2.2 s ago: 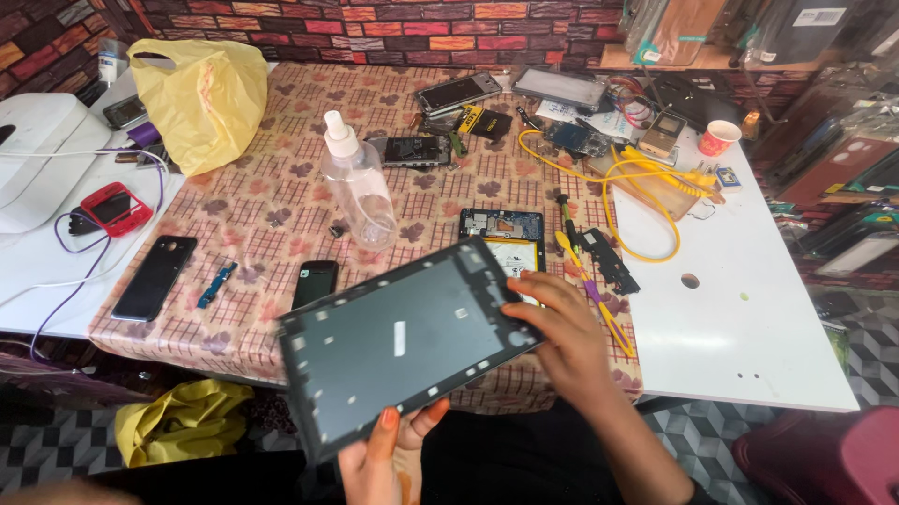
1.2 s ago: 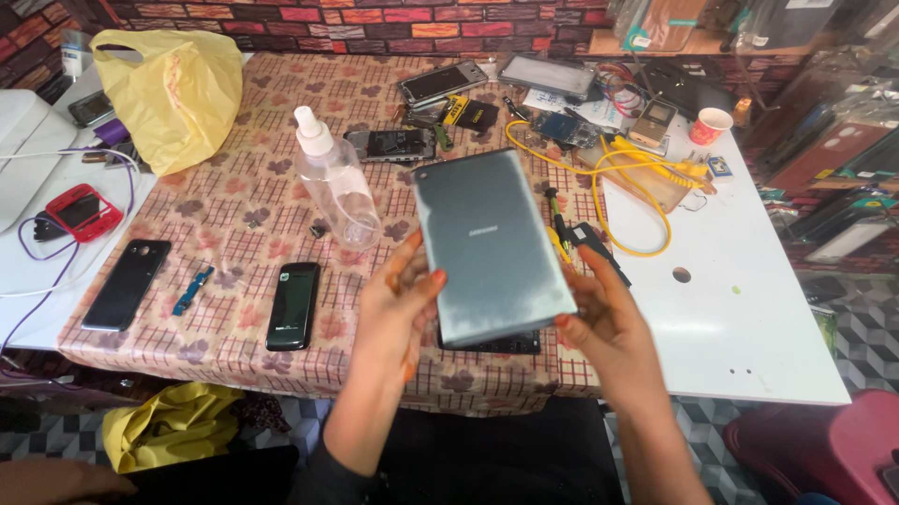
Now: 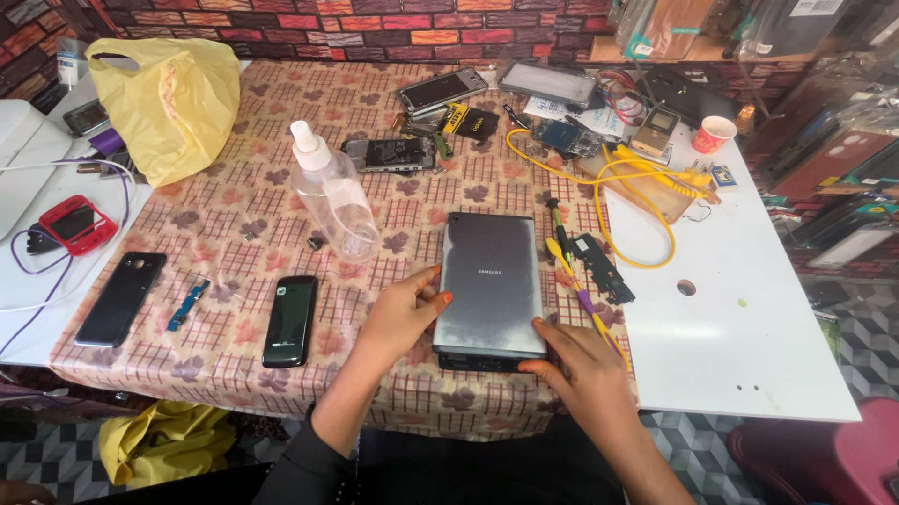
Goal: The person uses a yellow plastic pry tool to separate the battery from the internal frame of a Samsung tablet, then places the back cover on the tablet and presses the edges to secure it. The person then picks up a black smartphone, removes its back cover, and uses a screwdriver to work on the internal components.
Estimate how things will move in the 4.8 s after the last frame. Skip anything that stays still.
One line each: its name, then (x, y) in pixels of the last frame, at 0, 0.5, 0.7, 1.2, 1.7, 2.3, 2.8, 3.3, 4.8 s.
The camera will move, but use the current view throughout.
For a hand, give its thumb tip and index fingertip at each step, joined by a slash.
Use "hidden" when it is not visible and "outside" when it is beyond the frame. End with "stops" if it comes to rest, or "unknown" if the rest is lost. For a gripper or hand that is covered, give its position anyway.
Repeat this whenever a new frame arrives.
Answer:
grey Samsung tablet back cover: (490, 282) (490, 290) (489, 292) (490, 291) (487, 292) (489, 294) (491, 291) (496, 294) (509, 284)
left hand: (450, 299)/(438, 264) (447, 311)/(435, 277) (448, 311)/(434, 278) (450, 315)/(434, 302) (450, 316)/(434, 304) (457, 318)/(438, 285) (464, 322)/(439, 285) (463, 294)/(439, 259) (483, 226)/(490, 221)
right hand: (523, 368)/(540, 320) (525, 380)/(541, 332) (526, 380)/(540, 335) (526, 379)/(532, 335) (523, 364)/(531, 331) (456, 282)/(450, 230) (472, 264)/(482, 213) (481, 260)/(494, 214) (515, 199)/(517, 198)

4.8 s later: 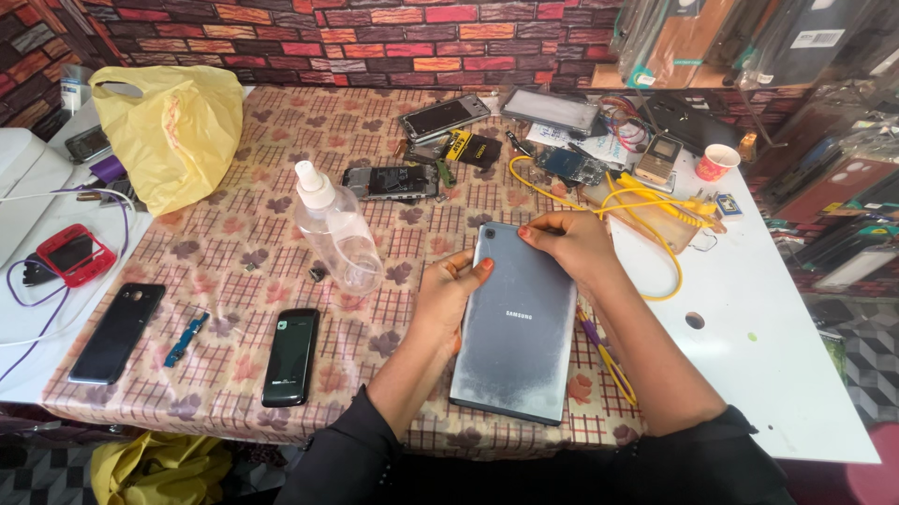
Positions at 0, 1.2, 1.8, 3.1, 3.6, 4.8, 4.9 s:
grey Samsung tablet back cover: (517, 321) (516, 322) (518, 321) (508, 304) (515, 310) (507, 313) (508, 314)
left hand: (490, 263)/(497, 256) (480, 238)/(485, 245) (482, 238)/(488, 245) (460, 246)/(460, 238) (498, 210)/(484, 211) (508, 220)/(489, 234) (509, 222)/(490, 235)
right hand: (522, 234)/(524, 232) (520, 237)/(525, 231) (493, 229)/(500, 231) (543, 216)/(539, 222) (548, 230)/(541, 233) (531, 250)/(526, 261) (528, 251)/(526, 263)

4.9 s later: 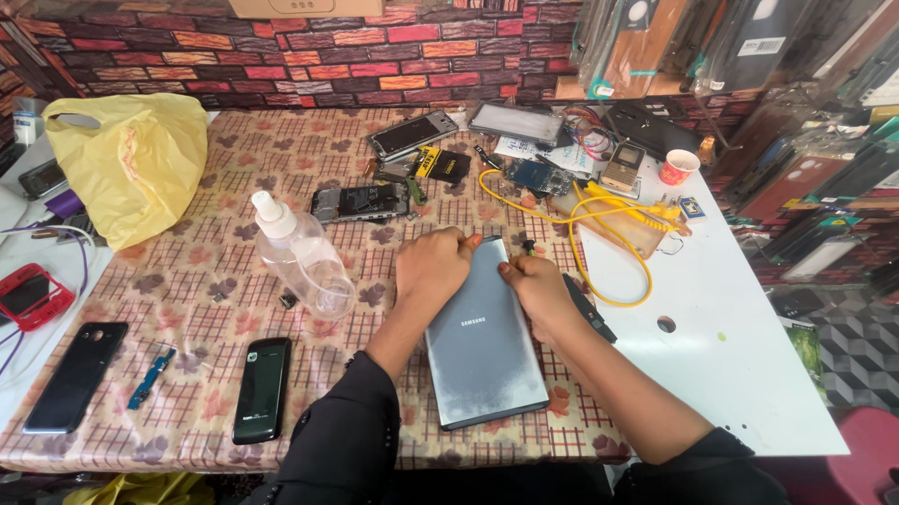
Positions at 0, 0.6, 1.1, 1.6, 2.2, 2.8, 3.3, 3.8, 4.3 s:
grey Samsung tablet back cover: (480, 330) (469, 314) (466, 311) (483, 299) (464, 328) (458, 331) stops
left hand: (476, 238)/(458, 251) (443, 227)/(431, 240) (434, 224)/(422, 237) (399, 246)/(399, 255) (470, 282)/(449, 265) (495, 274)/(480, 273) (464, 269)/(445, 279) (469, 272)/(448, 274) (439, 272)/(437, 264)
right hand: (497, 264)/(497, 277) (486, 287)/(482, 295) (489, 292)/(489, 291) (548, 271)/(541, 270) (510, 274)/(504, 278) (507, 272)/(500, 274) (507, 291)/(496, 296) (515, 277)/(504, 280) (497, 289)/(485, 292)

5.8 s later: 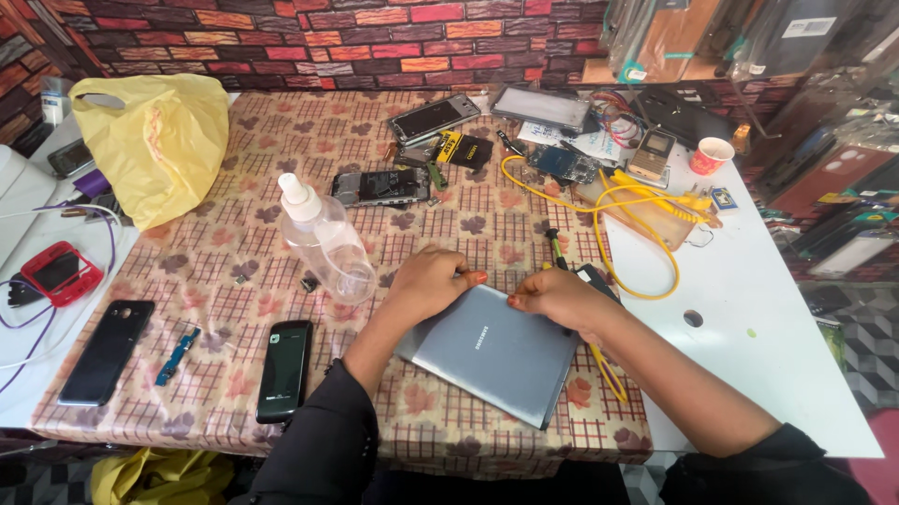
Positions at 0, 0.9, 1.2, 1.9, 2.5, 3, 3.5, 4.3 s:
grey Samsung tablet back cover: (486, 345) (480, 345) (478, 347) (469, 341) (475, 343) (481, 341) (488, 342) (458, 332)
left hand: (482, 277)/(462, 278) (465, 266)/(445, 276) (466, 261)/(447, 275) (516, 267)/(491, 288) (457, 277)/(436, 279) (453, 276)/(443, 275) (454, 277)/(449, 277) (387, 308)/(381, 306)
right hand: (508, 303)/(513, 314) (556, 321)/(546, 327) (557, 324)/(547, 325) (530, 314)/(530, 320) (542, 315)/(536, 314) (496, 303)/(511, 311) (486, 297)/(492, 304) (536, 303)/(547, 270)

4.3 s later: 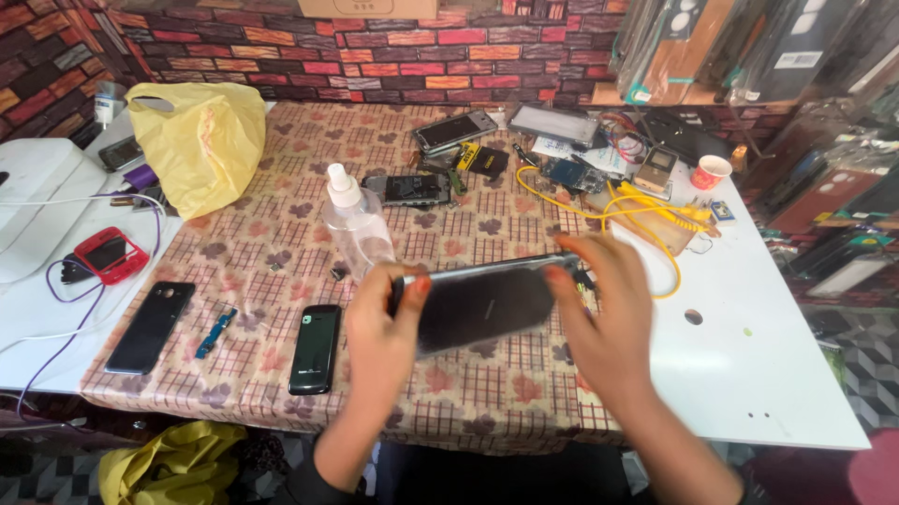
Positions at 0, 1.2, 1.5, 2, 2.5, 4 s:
Samsung tablet body with black screen: hidden (524, 410) (542, 335) (521, 268) (491, 284) (523, 294)
left hand: (423, 282)/(416, 281) (525, 344)/(516, 320) (518, 261)/(510, 262) (479, 235)/(468, 229) (453, 288)/(451, 267) (443, 293)/(436, 279)
right hand: (555, 278)/(565, 252) (537, 396)/(529, 359) (543, 307)/(542, 282) (519, 254)/(528, 233) (493, 287)/(495, 274) (460, 286)/(464, 275)

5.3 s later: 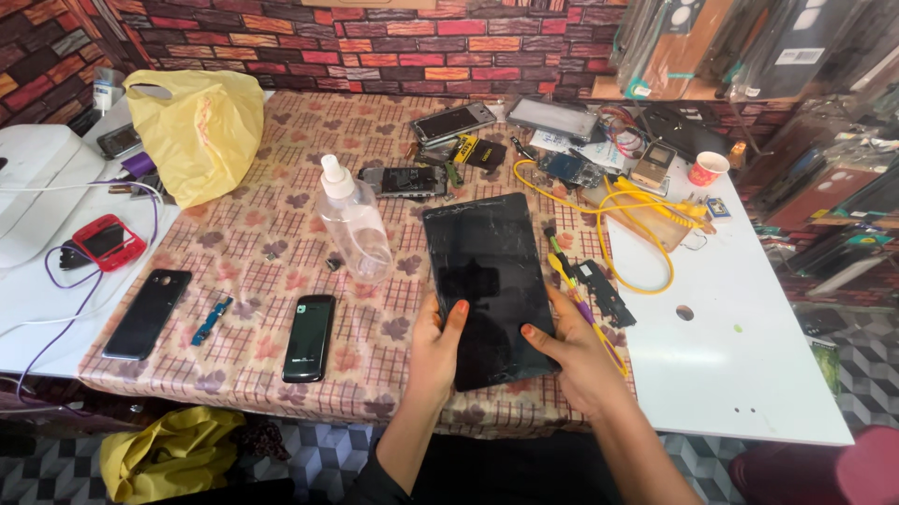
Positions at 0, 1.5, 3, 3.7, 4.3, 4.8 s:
grey Samsung tablet back cover: hidden (492, 318) (795, 329) hidden hidden hidden
Samsung tablet body with black screen: (490, 289) hidden hidden (740, 341) stops
black smartphone with green sticker: (309, 337) (309, 337) (309, 337) (309, 337) (309, 337) (365, 338)
left hand: (465, 303)/(466, 295) (454, 305)/(458, 285) (703, 431)/(706, 398) (647, 469)/(651, 439) (611, 472)/(619, 447) (348, 373)/(363, 326)
right hand: (525, 328)/(530, 281) (533, 363)/(561, 319) (840, 361)/(869, 344) (706, 383)/(699, 350) (694, 376)/(700, 352) (658, 363)/(667, 334)

